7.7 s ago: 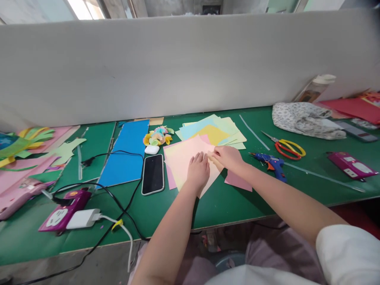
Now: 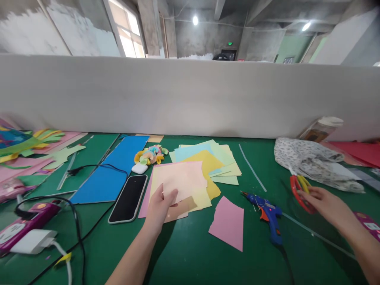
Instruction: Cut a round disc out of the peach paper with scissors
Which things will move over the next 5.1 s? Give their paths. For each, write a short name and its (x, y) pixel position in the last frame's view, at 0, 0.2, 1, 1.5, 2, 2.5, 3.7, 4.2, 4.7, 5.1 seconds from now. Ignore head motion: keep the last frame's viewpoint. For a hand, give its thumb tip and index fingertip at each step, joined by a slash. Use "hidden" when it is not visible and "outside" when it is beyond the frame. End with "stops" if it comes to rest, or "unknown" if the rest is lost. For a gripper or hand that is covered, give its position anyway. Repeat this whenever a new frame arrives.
red and yellow scissors: hidden (301, 182) (238, 189) (206, 193) (201, 202) (216, 194) (236, 187) (218, 191) (201, 195) (201, 197)
small peach paper piece: (180, 207) (173, 204) (133, 172) (128, 175) (130, 175) (133, 174) (139, 175) (142, 173) (141, 174) (158, 176)
left hand: (183, 187)/(177, 186) (173, 178)/(165, 177) (137, 174)/(127, 173) (132, 176)/(123, 175) (137, 177)/(127, 176) (140, 177)/(128, 175) (146, 176)/(135, 173) (149, 176)/(137, 171) (148, 176)/(136, 172) (162, 179)/(146, 175)

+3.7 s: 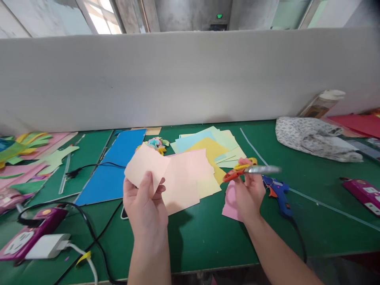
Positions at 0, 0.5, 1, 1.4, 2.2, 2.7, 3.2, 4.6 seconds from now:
red and yellow scissors: (247, 169) (229, 176) (211, 181) (214, 183) (210, 196) (210, 195) (211, 197) hidden
small peach paper piece: (147, 168) (150, 166) (149, 167) (167, 167) (185, 170) (184, 170) (182, 168) (176, 166)
left hand: (155, 169)/(141, 166) (158, 168)/(143, 164) (157, 168)/(143, 166) (172, 170)/(153, 167) (192, 171)/(176, 166) (191, 171)/(176, 166) (190, 171)/(171, 162) (183, 169)/(161, 160)

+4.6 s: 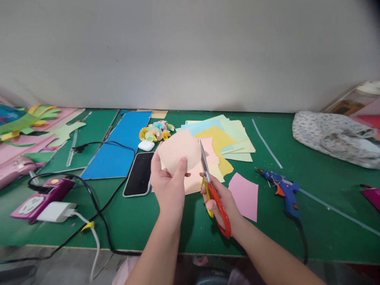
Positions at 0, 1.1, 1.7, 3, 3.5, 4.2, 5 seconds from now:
small peach paper piece: (180, 152) (183, 152) (188, 153) (180, 152) (183, 154) (192, 157) (187, 154)
left hand: (187, 156)/(164, 144) (187, 158)/(165, 141) (191, 161)/(173, 142) (180, 155)/(153, 141) (197, 157)/(187, 148) (203, 163)/(197, 162) (199, 162)/(190, 159)

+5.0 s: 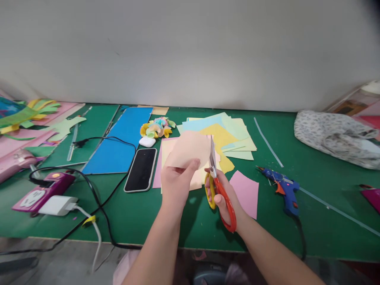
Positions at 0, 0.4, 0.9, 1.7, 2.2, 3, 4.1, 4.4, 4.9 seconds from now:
small peach paper piece: (189, 150) (185, 147) (180, 146) (188, 153) (186, 150) (185, 144) (194, 145) (189, 142) (192, 150)
left hand: (201, 158)/(192, 156) (194, 157)/(179, 150) (190, 152)/(176, 147) (202, 161)/(191, 154) (200, 159)/(186, 150) (195, 157)/(178, 141) (196, 159)/(179, 143) (189, 151)/(178, 146) (204, 159)/(193, 154)
right hand: (216, 197)/(202, 172) (212, 197)/(201, 174) (208, 197)/(199, 177) (214, 200)/(199, 172) (213, 199)/(200, 174) (214, 196)/(200, 176) (216, 191)/(204, 173) (215, 193)/(202, 175) (215, 195)/(202, 172)

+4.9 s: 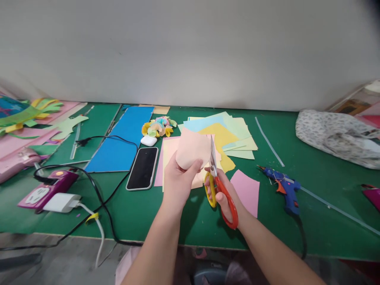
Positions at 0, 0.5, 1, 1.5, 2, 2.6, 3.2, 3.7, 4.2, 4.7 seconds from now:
small peach paper piece: (194, 149) (194, 148) (190, 144) (188, 143) (199, 148) (196, 148) (189, 148) (196, 151) (191, 148) (195, 149)
left hand: (205, 158)/(195, 153) (203, 160)/(193, 149) (197, 157)/(183, 145) (193, 155)/(178, 143) (201, 161)/(191, 148) (196, 156)/(182, 144) (195, 152)/(183, 145) (203, 161)/(193, 148) (195, 156)/(179, 143) (195, 156)/(183, 145)

